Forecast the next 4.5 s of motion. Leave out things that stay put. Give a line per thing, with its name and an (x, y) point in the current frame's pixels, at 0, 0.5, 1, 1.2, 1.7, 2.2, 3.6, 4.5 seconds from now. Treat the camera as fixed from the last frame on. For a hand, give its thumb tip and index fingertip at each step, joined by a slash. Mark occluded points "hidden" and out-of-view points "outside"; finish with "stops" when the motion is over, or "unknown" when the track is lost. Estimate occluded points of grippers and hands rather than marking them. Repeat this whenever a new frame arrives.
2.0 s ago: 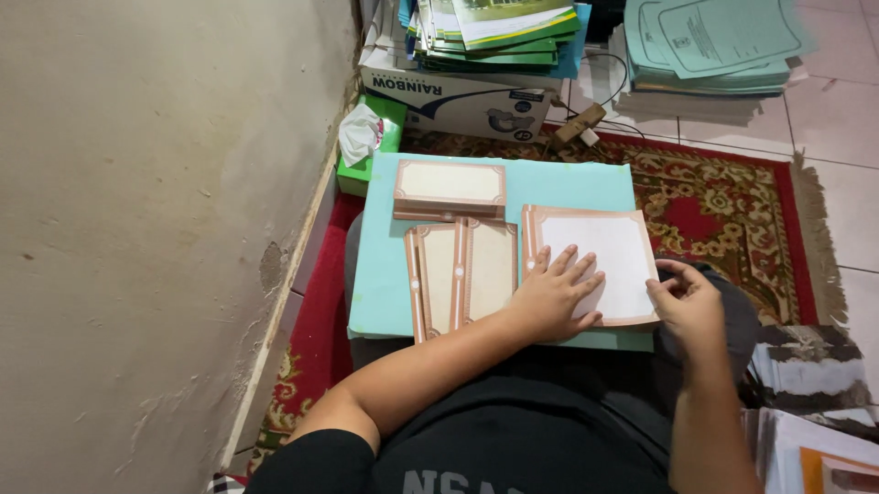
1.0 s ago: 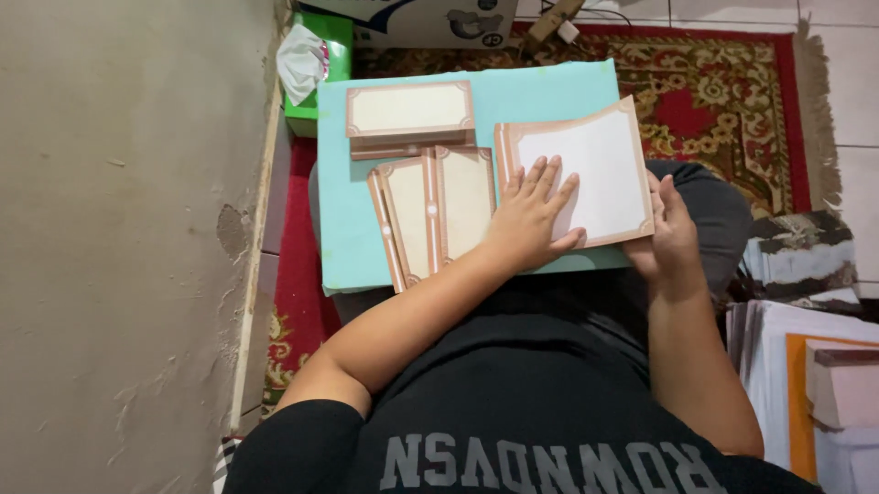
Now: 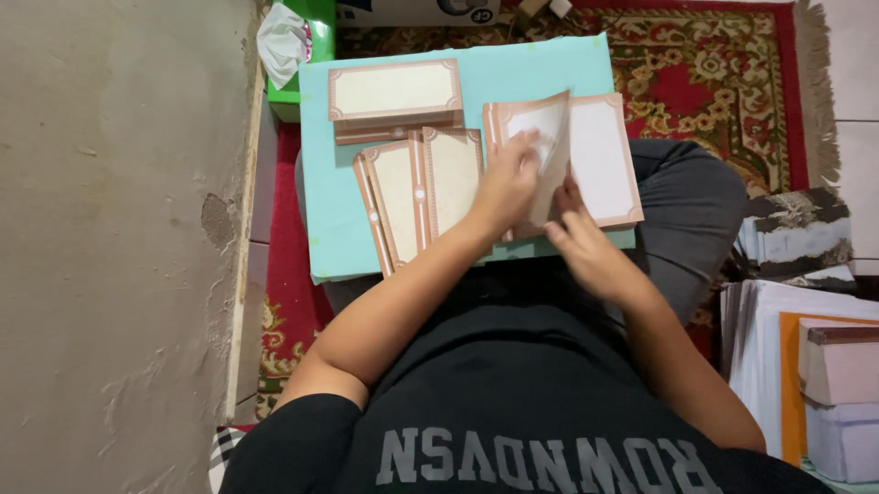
brown-bordered invitation card: (538, 162) (528, 172) stops
left hand: (533, 165)/(548, 148) (549, 170)/(565, 137) (556, 165)/(555, 124) (559, 165)/(555, 123) (556, 166)/(553, 123) stops
right hand: (549, 224)/(545, 206) (571, 255)/(542, 219) (575, 176)/(561, 133) (582, 204)/(568, 156) (573, 172)/(563, 130) (574, 170)/(561, 125) (571, 163)/(560, 117) (572, 161)/(561, 111)

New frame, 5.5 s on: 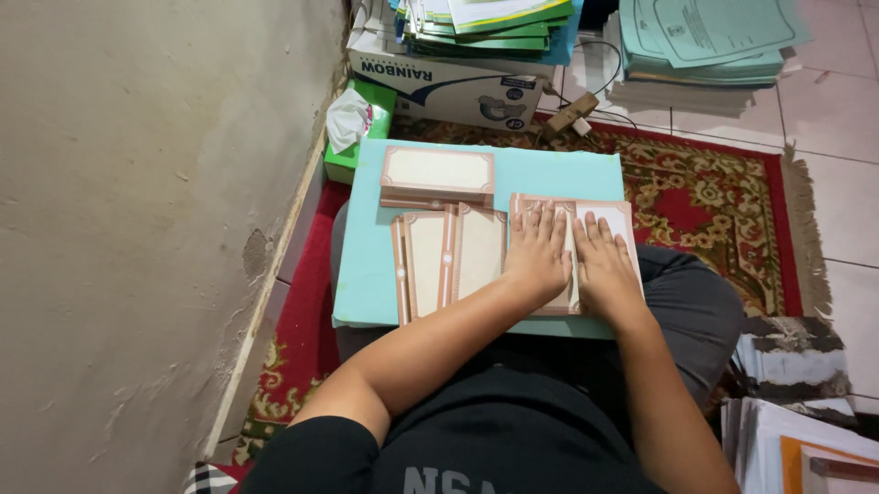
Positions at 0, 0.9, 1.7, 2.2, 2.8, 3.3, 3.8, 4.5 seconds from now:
left hand: (569, 255)/(561, 217) (567, 256)/(561, 216) (567, 256)/(559, 216) (569, 258)/(562, 217) (576, 237)/(573, 204) stops
right hand: (583, 261)/(574, 221) (579, 263)/(575, 222) (593, 272)/(573, 241) (597, 303)/(577, 269) (595, 318)/(578, 278) (585, 295)/(575, 252) (581, 255)/(576, 216) (588, 310)/(582, 260)

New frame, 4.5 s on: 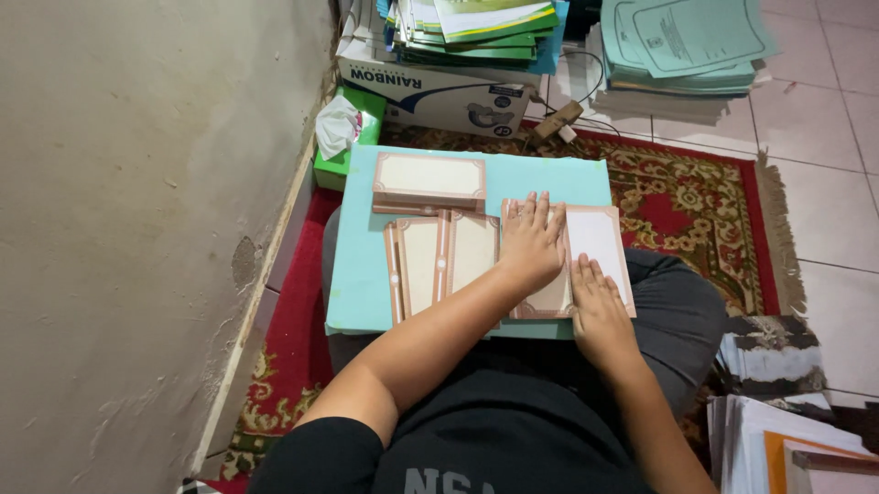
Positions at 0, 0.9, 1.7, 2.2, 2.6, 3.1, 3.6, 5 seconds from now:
brown-bordered invitation card: (536, 259) (536, 260) (536, 259) (536, 258) (536, 260) (536, 261) (536, 259) (517, 248)
left hand: (561, 237)/(562, 207) (561, 238)/(566, 208) (563, 238)/(561, 206) (563, 238)/(565, 207) (561, 239)/(565, 208) (560, 240)/(562, 210) (563, 254)/(569, 226) (534, 321)/(549, 313)
right hand: (579, 311)/(573, 262) (579, 296)/(570, 251) (572, 263)/(567, 223) (578, 293)/(570, 253) (579, 311)/(569, 267) (569, 254)/(562, 216) (579, 309)/(569, 264) (546, 272)/(540, 248)

